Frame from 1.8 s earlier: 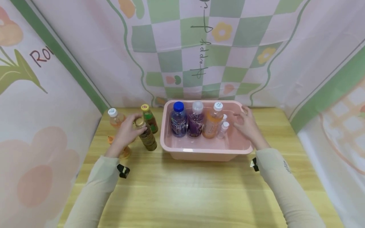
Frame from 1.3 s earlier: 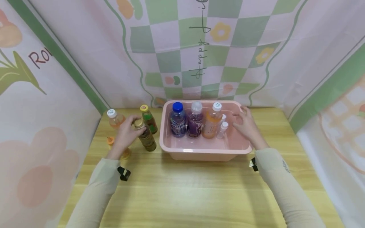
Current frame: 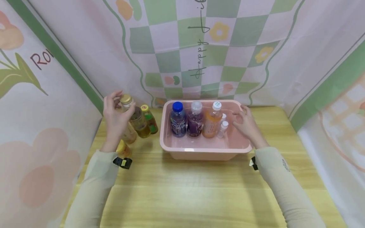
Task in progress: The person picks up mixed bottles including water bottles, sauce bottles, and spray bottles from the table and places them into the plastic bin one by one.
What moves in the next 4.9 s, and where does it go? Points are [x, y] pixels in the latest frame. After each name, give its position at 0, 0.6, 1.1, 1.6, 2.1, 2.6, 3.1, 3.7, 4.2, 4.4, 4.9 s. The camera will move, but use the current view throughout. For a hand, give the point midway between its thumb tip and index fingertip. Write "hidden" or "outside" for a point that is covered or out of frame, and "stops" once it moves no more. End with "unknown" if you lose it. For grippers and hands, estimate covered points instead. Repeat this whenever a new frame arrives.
gold-capped amber bottle: [136, 118] [145, 103] [167, 106] [181, 121] [181, 131] [180, 134] [177, 134] stops
left hand: [136, 98] [146, 79] [173, 80] [192, 101] [193, 115] [191, 121] [188, 120] [185, 120] stops

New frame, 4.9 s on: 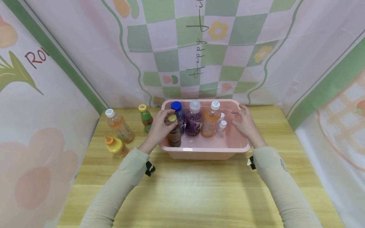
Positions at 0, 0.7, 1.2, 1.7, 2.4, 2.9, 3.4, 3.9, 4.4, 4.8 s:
left hand: [183, 117] [182, 116] [181, 115] [178, 113] [168, 108] [153, 105] stops

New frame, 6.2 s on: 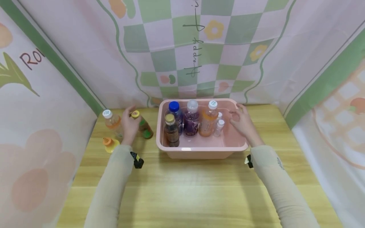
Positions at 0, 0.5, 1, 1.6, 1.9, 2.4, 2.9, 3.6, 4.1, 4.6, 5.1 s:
green-labeled sauce bottle with yellow cap: [143, 126] [142, 126] [143, 117] [143, 104] [149, 99] [166, 97] [186, 109] [193, 123] [192, 132] [190, 134] [188, 134]
left hand: [145, 111] [143, 110] [142, 98] [142, 80] [148, 73] [169, 70] [194, 83] [205, 105] [204, 117] [203, 121] [201, 121]

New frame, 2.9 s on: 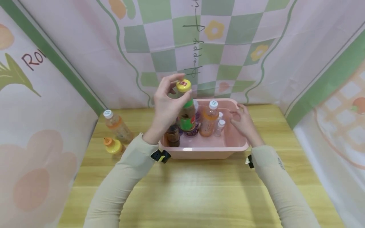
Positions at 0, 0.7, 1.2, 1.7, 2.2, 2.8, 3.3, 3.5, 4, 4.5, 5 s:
green-labeled sauce bottle with yellow cap: [186, 108] [193, 123] [193, 132] [190, 134] [189, 134] [190, 135] [191, 135] [190, 135] [190, 136] [189, 136] [187, 134]
left hand: [195, 84] [206, 105] [205, 117] [203, 121] [201, 121] [203, 121] [203, 121] [203, 121] [204, 121] [205, 119] [207, 117]

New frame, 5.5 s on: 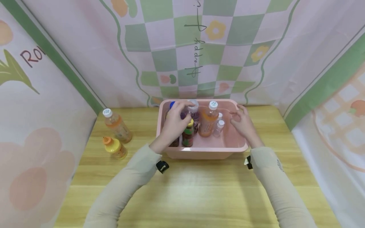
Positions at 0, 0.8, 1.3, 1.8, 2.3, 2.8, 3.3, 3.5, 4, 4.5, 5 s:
left hand: [199, 110] [173, 99] [158, 94] [140, 94] [127, 98] [115, 105] [114, 108] [114, 108] [114, 108] [115, 109] [117, 110]

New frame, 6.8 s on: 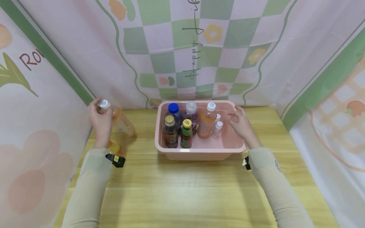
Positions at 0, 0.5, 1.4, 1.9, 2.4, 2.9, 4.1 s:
white-capped orange drink bottle: [120, 120] [122, 116] [131, 110] [137, 109] [141, 108] [143, 104] [164, 94]
left hand: [114, 102] [117, 96] [126, 88] [133, 85] [138, 84] [142, 79] [168, 66]

